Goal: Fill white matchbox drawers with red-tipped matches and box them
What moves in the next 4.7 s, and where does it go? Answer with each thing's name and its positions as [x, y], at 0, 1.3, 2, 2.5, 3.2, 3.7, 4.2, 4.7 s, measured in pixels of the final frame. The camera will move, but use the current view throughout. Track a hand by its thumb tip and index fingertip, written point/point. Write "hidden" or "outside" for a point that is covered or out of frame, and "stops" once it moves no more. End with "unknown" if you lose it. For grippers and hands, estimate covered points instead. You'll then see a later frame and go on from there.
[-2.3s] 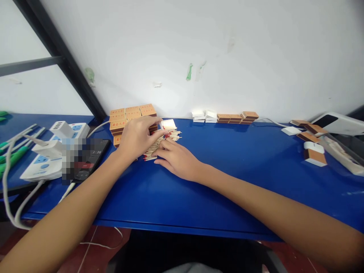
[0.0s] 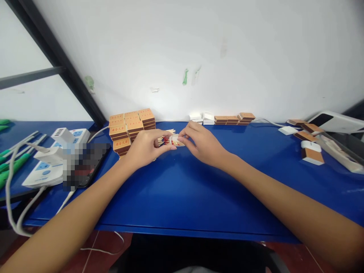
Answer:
white matchbox drawer: [177, 140] [165, 126] [166, 127] [167, 130] [174, 139] [167, 128] stops
red-tipped match: hidden [178, 157] [178, 157] [178, 157] [178, 157] [179, 158] [158, 165] [150, 165]
left hand: [177, 148]/[173, 136] [164, 132]/[159, 125] [164, 133]/[158, 127] [165, 136]/[160, 127] [174, 146]/[170, 135] [166, 133]/[160, 128] stops
right hand: [180, 139]/[180, 141] [176, 148]/[176, 149] [173, 144]/[174, 146] [175, 143]/[176, 145] [178, 139]/[178, 140] [181, 153]/[176, 161] [160, 162]/[162, 164] [154, 163]/[155, 165]

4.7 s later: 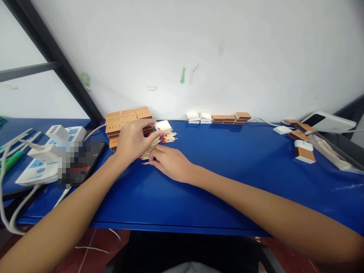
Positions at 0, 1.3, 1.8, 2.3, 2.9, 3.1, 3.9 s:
white matchbox drawer: [163, 126] [164, 133] [169, 135] [164, 126] stops
red-tipped match: [147, 163] [162, 147] [170, 135] hidden hidden hidden hidden
red-tipped match: hidden hidden hidden hidden [144, 161] [144, 161] [153, 163]
left hand: [163, 131]/[157, 125] [162, 138]/[159, 132] [170, 141]/[165, 133] [163, 131]/[157, 125] stops
right hand: [151, 161]/[152, 163] [167, 147]/[168, 149] [175, 136]/[173, 137] [152, 163]/[150, 163] [152, 160]/[147, 163] [152, 161]/[147, 162] [155, 161]/[159, 161]

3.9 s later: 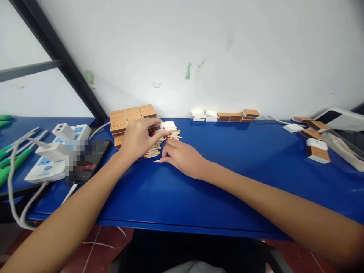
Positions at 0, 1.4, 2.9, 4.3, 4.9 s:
white matchbox drawer: [169, 126] [175, 132] [169, 124] [172, 131] [171, 126]
red-tipped match: [158, 162] [175, 132] hidden hidden hidden
red-tipped match: hidden hidden [154, 165] [174, 131] hidden
left hand: [168, 132]/[163, 125] [175, 139]/[169, 131] [169, 128]/[162, 122] [171, 137]/[168, 130] [169, 132]/[165, 126]
right hand: [159, 160]/[164, 159] [180, 129]/[184, 132] [159, 162]/[161, 163] [179, 129]/[179, 131] [165, 146]/[164, 148]

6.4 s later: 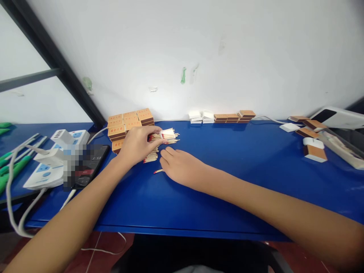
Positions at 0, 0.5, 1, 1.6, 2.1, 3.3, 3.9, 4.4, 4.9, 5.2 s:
white matchbox drawer: [168, 134] [172, 139] [166, 133] [165, 129] [166, 132] [172, 141] [165, 129] stops
red-tipped match: [159, 171] [172, 138] hidden hidden hidden hidden hidden hidden hidden hidden
red-tipped match: hidden hidden hidden hidden [154, 167] [172, 140] hidden hidden hidden hidden
left hand: [166, 140]/[162, 134] [172, 146]/[167, 136] [166, 138]/[164, 133] [166, 134]/[159, 131] [166, 136]/[161, 131] [173, 147]/[169, 137] [165, 134]/[160, 129] stops
right hand: [166, 164]/[165, 163] [176, 135]/[178, 136] [167, 142]/[168, 143] [156, 165]/[155, 165] [158, 164]/[160, 166] [173, 140]/[175, 142] [157, 165]/[153, 164] [155, 163]/[154, 163] [155, 163]/[155, 165] [156, 165]/[158, 166]

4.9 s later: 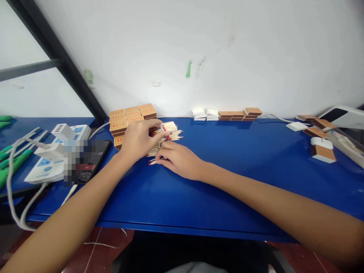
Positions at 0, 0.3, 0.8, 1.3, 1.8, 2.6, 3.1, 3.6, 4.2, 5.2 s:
white matchbox drawer: [169, 127] [170, 128] [174, 136] [173, 134] [170, 127] [173, 137] [165, 123] [168, 126] [170, 133] [172, 129]
red-tipped match: [154, 162] [155, 164] [174, 132] hidden hidden hidden hidden hidden hidden hidden
red-tipped match: [152, 160] [152, 160] [152, 160] [152, 160] [157, 162] [173, 137] hidden hidden hidden hidden
red-tipped match: hidden hidden hidden hidden hidden hidden hidden [156, 164] [173, 130] hidden
left hand: [170, 132]/[163, 127] [170, 133]/[164, 128] [175, 141]/[170, 133] [172, 138]/[168, 133] [169, 132]/[164, 126] [175, 145]/[170, 134] [165, 129]/[161, 123] [168, 131]/[162, 125] [170, 139]/[165, 133] [173, 135]/[167, 130]
right hand: [158, 160]/[158, 162] [158, 162]/[160, 163] [178, 131]/[179, 133] [176, 134]/[175, 136] [160, 160]/[163, 161] [177, 138]/[179, 138] [162, 157]/[158, 157] [159, 160]/[160, 162] [181, 128]/[180, 130] [185, 121]/[186, 126]

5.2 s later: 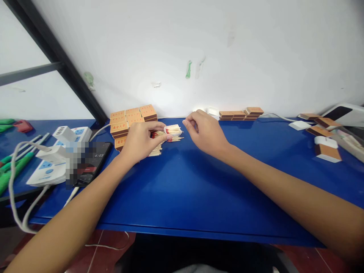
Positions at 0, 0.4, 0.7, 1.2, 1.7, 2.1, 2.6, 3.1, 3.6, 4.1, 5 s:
white matchbox drawer: [173, 130] [174, 131] [166, 122] [167, 124] [168, 125] [168, 125] [171, 132] [172, 136] [175, 136] [167, 123] [171, 134]
red-tipped match: hidden hidden hidden [156, 166] [156, 166] [156, 164] [168, 161] [173, 136] hidden hidden hidden
left hand: [174, 136]/[168, 131] [174, 137]/[170, 130] [166, 126]/[161, 123] [166, 128]/[162, 124] [167, 129]/[163, 124] [167, 129]/[162, 125] [172, 138]/[166, 133] [171, 141]/[168, 134] [176, 142]/[171, 133] [165, 129]/[161, 122] [170, 140]/[166, 132]
right hand: [186, 122]/[186, 127] [183, 126]/[184, 128] [159, 162]/[157, 161] [158, 160]/[158, 160] [158, 159]/[163, 163] [157, 163]/[162, 165] [169, 161]/[173, 161] [176, 141]/[177, 143] [179, 133]/[178, 136] [161, 163]/[154, 160] [178, 141]/[178, 143]

